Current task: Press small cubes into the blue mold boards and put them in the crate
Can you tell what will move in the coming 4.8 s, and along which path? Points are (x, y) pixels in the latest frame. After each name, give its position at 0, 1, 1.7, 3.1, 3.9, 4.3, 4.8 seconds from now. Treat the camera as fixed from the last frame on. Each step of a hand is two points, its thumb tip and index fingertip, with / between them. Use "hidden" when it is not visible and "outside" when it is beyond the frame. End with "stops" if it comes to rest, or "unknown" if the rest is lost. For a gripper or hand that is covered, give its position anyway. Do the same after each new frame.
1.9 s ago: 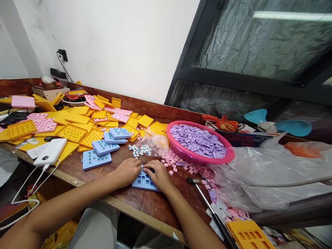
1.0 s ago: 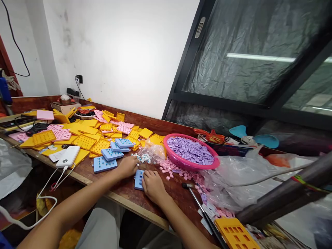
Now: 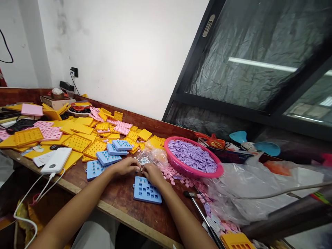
left hand: (140, 169)/(141, 170) (140, 185)/(143, 185) (142, 184)/(141, 186) (135, 168)/(136, 167) (143, 187)/(145, 185) (144, 196)/(142, 189) (145, 193)/(141, 186)
right hand: (144, 171)/(143, 172) (152, 180)/(153, 178) (151, 182)/(152, 182) (150, 184)/(149, 184) (148, 186)/(147, 183) (154, 184)/(150, 180) (155, 169)/(152, 168)

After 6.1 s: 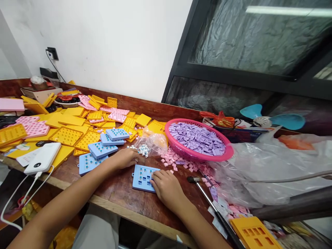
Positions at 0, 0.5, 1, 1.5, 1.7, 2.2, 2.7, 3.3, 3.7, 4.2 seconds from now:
left hand: (136, 161)/(140, 161) (137, 159)/(140, 162) (144, 179)/(145, 180) (145, 181)/(147, 182) (147, 181)/(146, 180) (145, 193)/(147, 186) (135, 156)/(137, 158) (133, 151)/(134, 151) (134, 150)/(133, 151) (141, 167)/(144, 167)
right hand: (152, 180)/(153, 181) (145, 157)/(146, 157) (155, 169)/(152, 167) (155, 178)/(153, 177) (156, 177)/(155, 177) (157, 178)/(155, 177) (142, 198)/(152, 183) (137, 154)/(138, 153) (144, 167)/(143, 166) (147, 180)/(148, 179)

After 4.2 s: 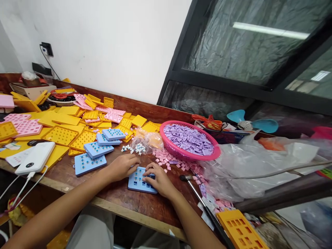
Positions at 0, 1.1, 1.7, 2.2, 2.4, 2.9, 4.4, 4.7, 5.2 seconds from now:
left hand: (138, 167)/(140, 167) (137, 184)/(135, 187) (140, 198)/(137, 195) (131, 154)/(134, 154) (131, 155)/(133, 154) (140, 160)/(144, 159) (146, 185)/(146, 186) (147, 186)/(147, 187) (151, 197)/(148, 189)
right hand: (143, 179)/(143, 178) (142, 188)/(143, 190) (143, 165)/(142, 164) (144, 156)/(142, 154) (152, 167)/(149, 164) (152, 185)/(146, 185) (151, 188)/(152, 194) (155, 176)/(151, 178) (141, 162)/(141, 162)

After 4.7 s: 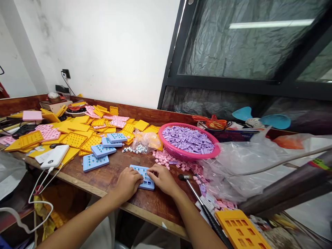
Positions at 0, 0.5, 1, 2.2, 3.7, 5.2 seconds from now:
blue mold board with small cubes: (142, 177) (142, 177) (142, 177) (142, 177) (142, 177) (136, 182)
left hand: (143, 180)/(143, 182) (145, 190)/(144, 183) (127, 156)/(128, 158) (144, 182)/(150, 183) (143, 182)/(144, 182) (144, 185)/(144, 177)
right hand: (149, 172)/(147, 174) (140, 160)/(140, 161) (142, 155)/(140, 152) (148, 182)/(148, 184) (146, 193)/(143, 184) (147, 194)/(146, 187)

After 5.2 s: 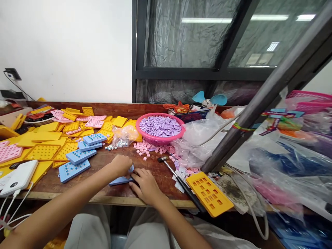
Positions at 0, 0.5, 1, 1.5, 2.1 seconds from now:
blue mold board with small cubes: (121, 176) (118, 175) (122, 172) (125, 172) (81, 144)
left hand: (128, 176)/(127, 170) (125, 179)/(127, 161) (123, 188)/(123, 162) (126, 185)/(125, 162) (85, 150)/(79, 140)
right hand: (131, 183)/(130, 177) (132, 183)/(131, 174) (126, 195)/(123, 172) (129, 185)/(129, 166) (132, 179)/(132, 168)

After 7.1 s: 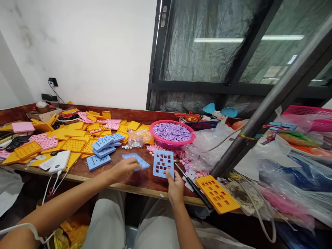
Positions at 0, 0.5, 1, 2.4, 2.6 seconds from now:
blue plate with square holes: (163, 164) (159, 167) (152, 170) (136, 172) (136, 172)
blue base plate with pegs: (136, 162) (132, 169) (132, 169) (134, 175) (134, 175)
right hand: (167, 170)/(167, 168) (164, 172)/(165, 168) (157, 175)/(158, 169) (140, 184)/(139, 167) (139, 183)/(140, 164)

